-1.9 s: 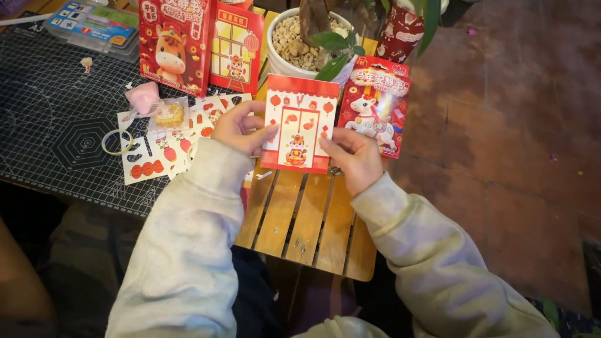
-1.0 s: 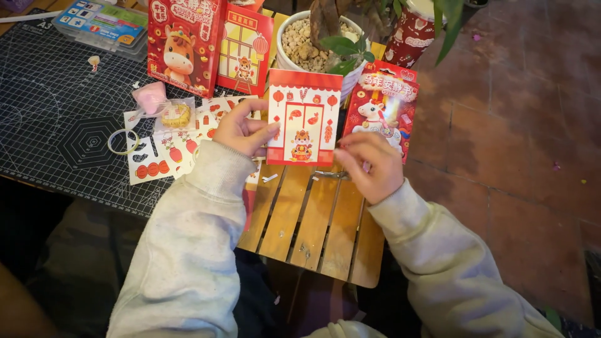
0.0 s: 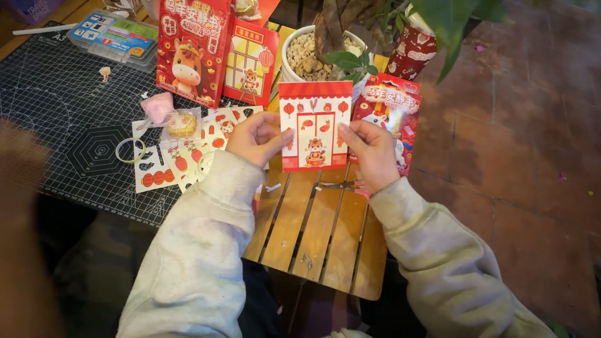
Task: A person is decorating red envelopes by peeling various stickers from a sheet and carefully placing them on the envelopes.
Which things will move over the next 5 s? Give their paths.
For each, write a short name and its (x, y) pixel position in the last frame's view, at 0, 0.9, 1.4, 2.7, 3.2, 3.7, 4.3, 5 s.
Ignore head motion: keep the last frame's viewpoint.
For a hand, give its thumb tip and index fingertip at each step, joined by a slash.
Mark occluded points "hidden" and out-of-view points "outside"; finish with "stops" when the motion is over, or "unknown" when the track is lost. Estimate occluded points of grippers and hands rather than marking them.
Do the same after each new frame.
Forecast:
red and white decorated envelope card: (315, 126) (309, 115) (310, 123) (315, 170) (301, 149) (278, 154) (279, 154) (302, 142)
left hand: (297, 138)/(290, 118) (274, 127)/(277, 116) (275, 145)/(278, 129) (313, 153)/(312, 126) (282, 166)/(280, 143) (253, 144)/(235, 137) (258, 150)/(248, 143) (263, 136)/(263, 130)
right hand: (337, 124)/(333, 130) (327, 149)/(328, 137) (341, 149)/(341, 142) (325, 153)/(331, 143) (353, 134)/(355, 124) (362, 135)/(359, 128) (307, 178)/(298, 160) (331, 166)/(330, 152)

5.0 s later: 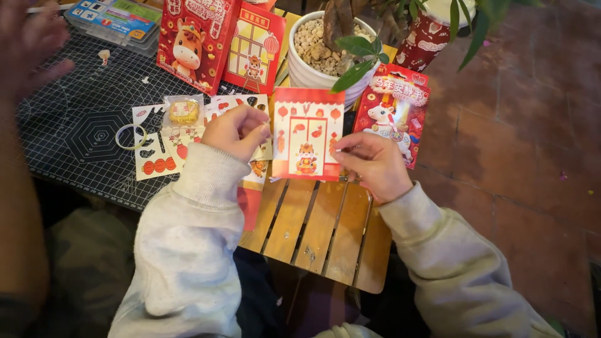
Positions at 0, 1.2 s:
red and white decorated envelope card: (307, 134) (307, 155)
left hand: (267, 127)/(267, 121) (227, 166)/(207, 144)

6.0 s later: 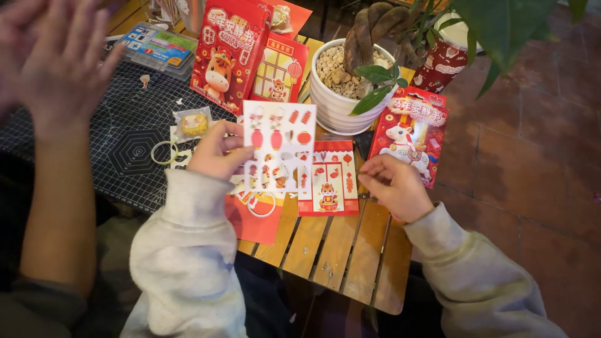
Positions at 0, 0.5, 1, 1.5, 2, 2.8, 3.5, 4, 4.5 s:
red and white decorated envelope card: (328, 178) (328, 178) (328, 178) (328, 178) (328, 178) (328, 178) (266, 123) (237, 129) (238, 127)
white sticker sheet with pink vases: (278, 147) (328, 162) (333, 166) (341, 177) (336, 171) (406, 116) (401, 121) (374, 141) (370, 148)
left hand: (18, 21)/outside (41, 49)/(54, 19) (307, 161)/(310, 167) (315, 167)/(314, 170) (309, 158)/(307, 159) (271, 140)/(267, 134) (237, 129)/(232, 120) (211, 120)/(215, 116) (209, 118)/(208, 110)
right hand: (360, 179)/(361, 174) (357, 171)/(354, 176) (360, 174)/(355, 169) (362, 177)/(355, 167) (373, 171)/(368, 166) (430, 133)/(432, 136) (425, 136)/(428, 135) (403, 149)/(409, 145) (400, 151)/(403, 146)

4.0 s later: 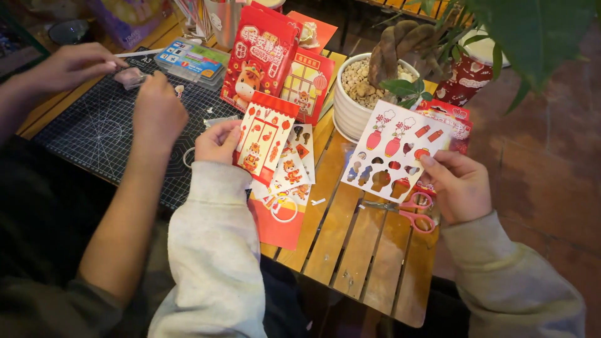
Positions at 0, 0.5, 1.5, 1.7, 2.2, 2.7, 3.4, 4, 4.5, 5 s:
red and white decorated envelope card: (266, 138) (266, 136) (263, 128) (293, 127) (365, 152) (372, 159) (363, 171) stops
white sticker sheet with pink vases: (396, 153) (392, 159) (373, 178) (369, 180) (370, 198) stops
left hand: (239, 129)/(242, 126) (236, 127)/(236, 119) (230, 127)/(229, 118) (261, 132)/(259, 120) (334, 154)/(335, 142) (345, 167)/(342, 153) (282, 108)/(277, 99) (223, 90)/(233, 99) (205, 127)/(216, 119) (334, 178)/(332, 166)
right hand: (425, 161)/(431, 158) (422, 163)/(425, 158) (404, 175)/(406, 163) (398, 175)/(399, 164) (396, 170)/(397, 157) (398, 172)/(401, 168) (394, 180)/(393, 174) stops

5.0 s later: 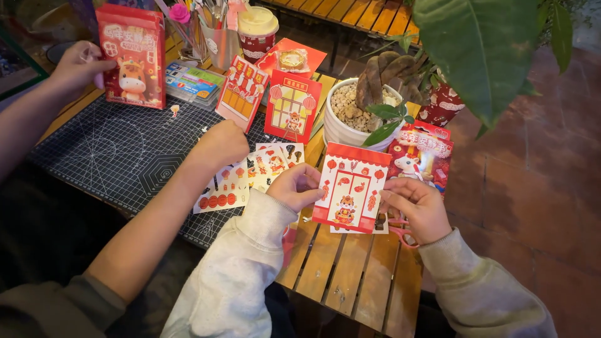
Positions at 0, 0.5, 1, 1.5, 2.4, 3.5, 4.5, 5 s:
left hand: (327, 195)/(325, 183) (312, 178)/(315, 169) (323, 184)/(320, 169) (219, 141)/(227, 125) (211, 172)/(213, 164) (132, 109)/(124, 128) (284, 154)/(289, 104) (119, 119)/(121, 116)

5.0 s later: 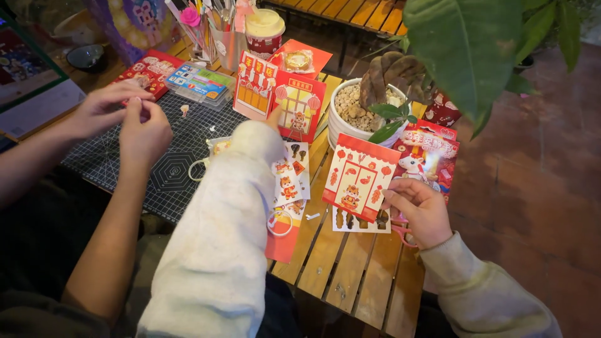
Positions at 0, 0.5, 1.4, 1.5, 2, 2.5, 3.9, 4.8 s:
red and white decorated envelope card: (361, 177) (350, 181) (355, 181) (354, 181) (355, 182) (356, 179) (464, 128) (345, 199)
white sticker sheet with pink vases: (362, 211) (362, 211) (362, 211) (362, 211) (362, 211) (362, 211) (361, 196) (246, 137)
left hand: (132, 114)/(134, 110) (126, 86)/(146, 78) (290, 148)/(291, 125) (261, 134)/(285, 118) (297, 142)/(299, 117) (329, 160)/(326, 169) (346, 189)/(330, 198) (225, 141)/(213, 132)
right hand: (389, 196)/(388, 188) (379, 194)/(378, 188) (383, 194)/(384, 186) (384, 194)/(385, 186) (385, 194)/(385, 187) (386, 193)/(386, 186) (473, 165)/(474, 162) (381, 201)/(375, 194)

